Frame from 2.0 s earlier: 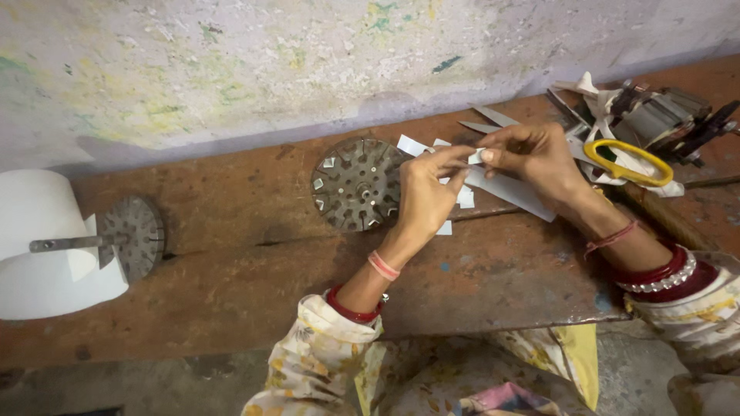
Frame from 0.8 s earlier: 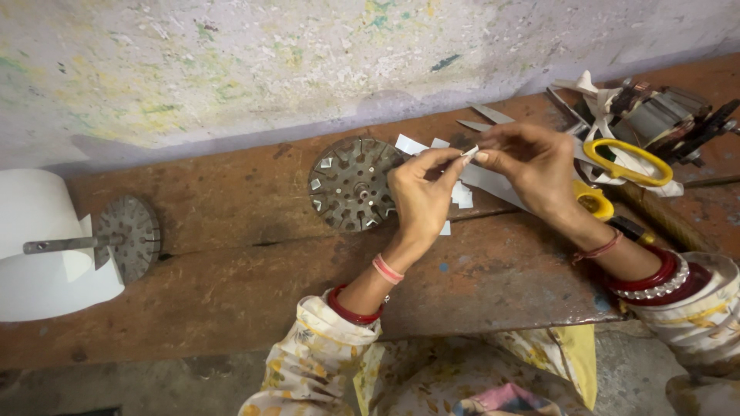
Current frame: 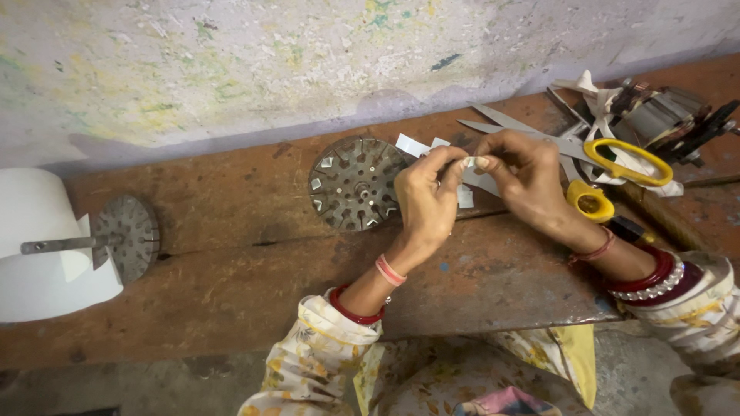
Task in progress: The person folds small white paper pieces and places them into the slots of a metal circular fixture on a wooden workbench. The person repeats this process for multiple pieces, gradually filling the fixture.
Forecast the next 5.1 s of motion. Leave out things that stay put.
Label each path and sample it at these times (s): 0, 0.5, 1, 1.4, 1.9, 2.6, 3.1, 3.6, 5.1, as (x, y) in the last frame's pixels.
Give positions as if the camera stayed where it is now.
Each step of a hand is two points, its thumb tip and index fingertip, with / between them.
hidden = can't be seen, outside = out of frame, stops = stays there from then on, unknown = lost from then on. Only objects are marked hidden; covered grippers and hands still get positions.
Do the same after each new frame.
left hand: (463, 161)/(467, 155) (465, 160)/(462, 163) (462, 164)/(459, 167) (466, 161)/(465, 162) (461, 163)/(459, 162) (467, 164)/(471, 151) (463, 167)/(463, 161) (466, 159)/(465, 154) (447, 185)/(461, 174)
right hand: (479, 155)/(475, 152) (482, 156)/(481, 151) (476, 160)/(477, 154) (480, 157)/(478, 147) (478, 169)/(474, 152) (482, 155)/(484, 143) (481, 163)/(475, 144) (486, 160)/(479, 149) (486, 182)/(476, 172)

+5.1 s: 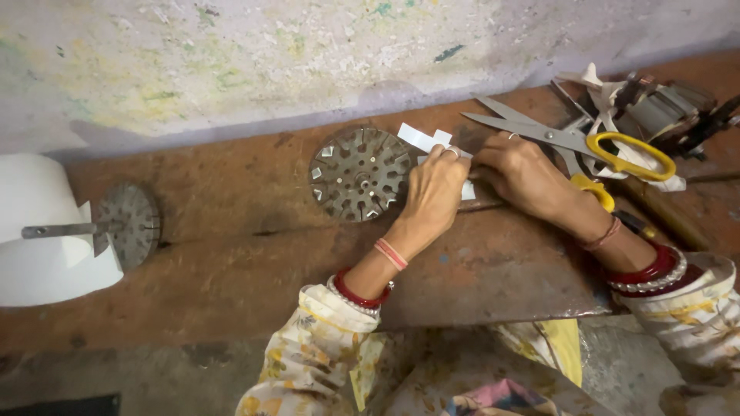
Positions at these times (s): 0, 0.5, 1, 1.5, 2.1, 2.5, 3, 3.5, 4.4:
left hand: (448, 179)/(463, 168) (454, 180)/(459, 172) (483, 157)/(470, 126) (476, 151)/(475, 132) (473, 150)/(477, 135) (478, 154)/(480, 139) (475, 151)/(466, 123) (467, 153)/(468, 140) (462, 146)/(465, 144)
right hand: (487, 177)/(478, 167) (475, 172)/(474, 158) (497, 140)/(497, 129) (490, 145)/(491, 135) (486, 149)/(479, 128) (495, 142)/(484, 133) (492, 145)/(489, 132) (486, 145)/(484, 135) (487, 149)/(479, 130)

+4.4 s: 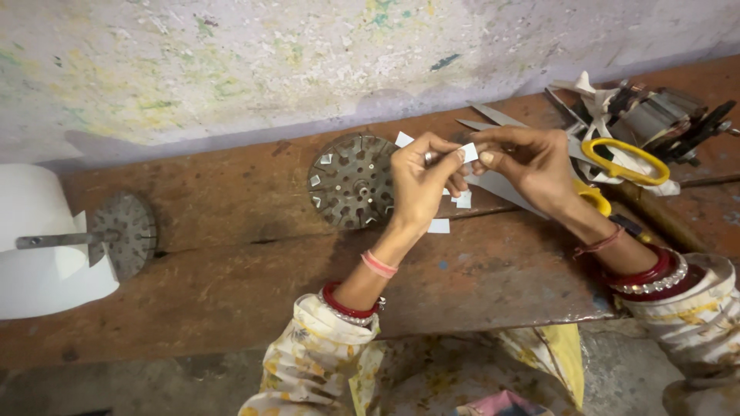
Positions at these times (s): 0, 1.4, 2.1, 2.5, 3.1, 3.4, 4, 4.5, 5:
small white paper piece: (468, 153) (477, 154) (476, 152) (479, 153) (474, 145) (499, 197) hidden hidden hidden
left hand: (458, 153)/(461, 151) (471, 162)/(471, 153) (467, 158)/(466, 151) (473, 158)/(471, 149) (471, 154)/(455, 134) (470, 157)/(475, 142) (468, 157)/(470, 143) (518, 348)/(520, 335) (449, 326)/(443, 323)
right hand: (483, 155)/(475, 137) (485, 153)/(482, 151) (480, 163)/(476, 148) (484, 153)/(482, 150) (483, 156)/(478, 141) (483, 152)/(480, 146) (481, 152)/(476, 148) (484, 142)/(480, 138) (482, 143)/(477, 140)

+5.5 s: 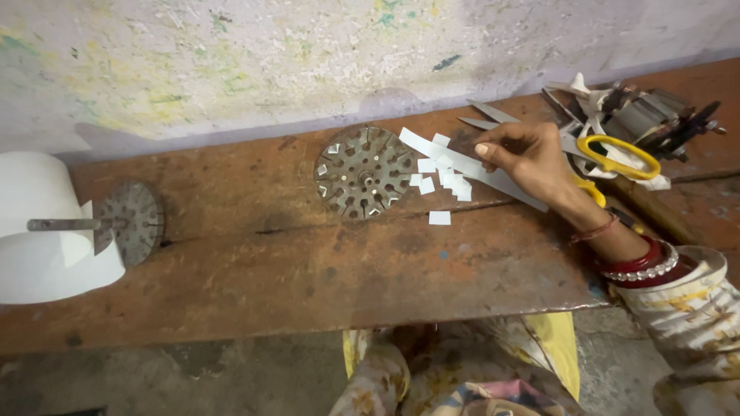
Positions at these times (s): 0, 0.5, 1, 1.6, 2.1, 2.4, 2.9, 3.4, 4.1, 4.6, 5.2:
small white paper piece: (439, 217) (439, 217) (439, 217) (439, 217) (439, 217) (439, 217) (439, 217) (437, 218) (466, 126) (456, 138) (459, 147)
left hand: (441, 320)/(435, 318) (439, 338)/(434, 336) (444, 350)/(439, 348) (435, 358)/(426, 356) (457, 321)/(445, 315) (450, 145)/(456, 138) (441, 142)/(445, 135) (449, 136)/(447, 127) (461, 153)/(443, 107) (448, 145)/(448, 138) (454, 153)/(453, 144)
right hand: (481, 148)/(477, 145) (481, 153)/(477, 150) (481, 150)/(478, 146) (478, 151)/(470, 148) (433, 171)/(423, 148) (436, 168)/(422, 148) (442, 194)/(444, 173) (444, 230)/(426, 201) (475, 125)/(469, 112) (469, 143)/(463, 139) (470, 156)/(460, 149)

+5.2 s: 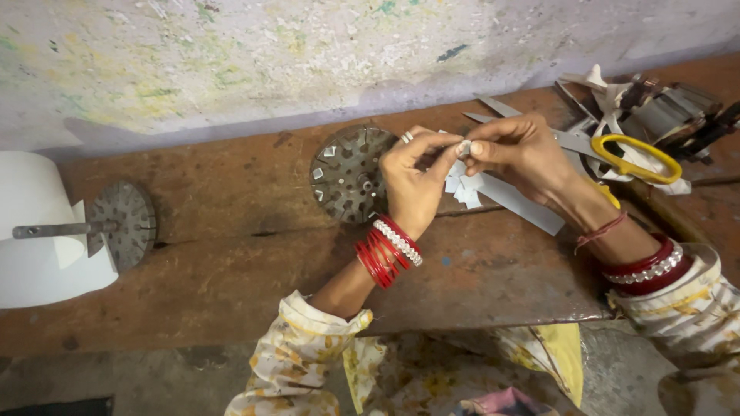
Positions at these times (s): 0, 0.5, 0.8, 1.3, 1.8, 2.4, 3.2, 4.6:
right hand: (475, 150)/(465, 142) (474, 148)/(468, 140) (488, 132)/(475, 140) (485, 144)/(471, 145) (481, 154)/(472, 148) (474, 152)/(467, 145) stops

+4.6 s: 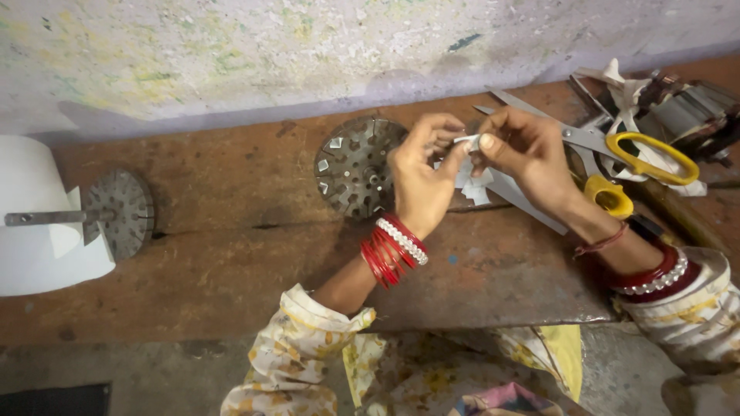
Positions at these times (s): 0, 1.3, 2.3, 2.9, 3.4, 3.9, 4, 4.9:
left hand: (465, 142)/(459, 122) (471, 144)/(465, 138) (470, 148)/(467, 138) (467, 140)/(466, 129) (462, 141)/(463, 131) (462, 140)/(463, 130) (463, 141)/(462, 130) (466, 149)/(467, 140)

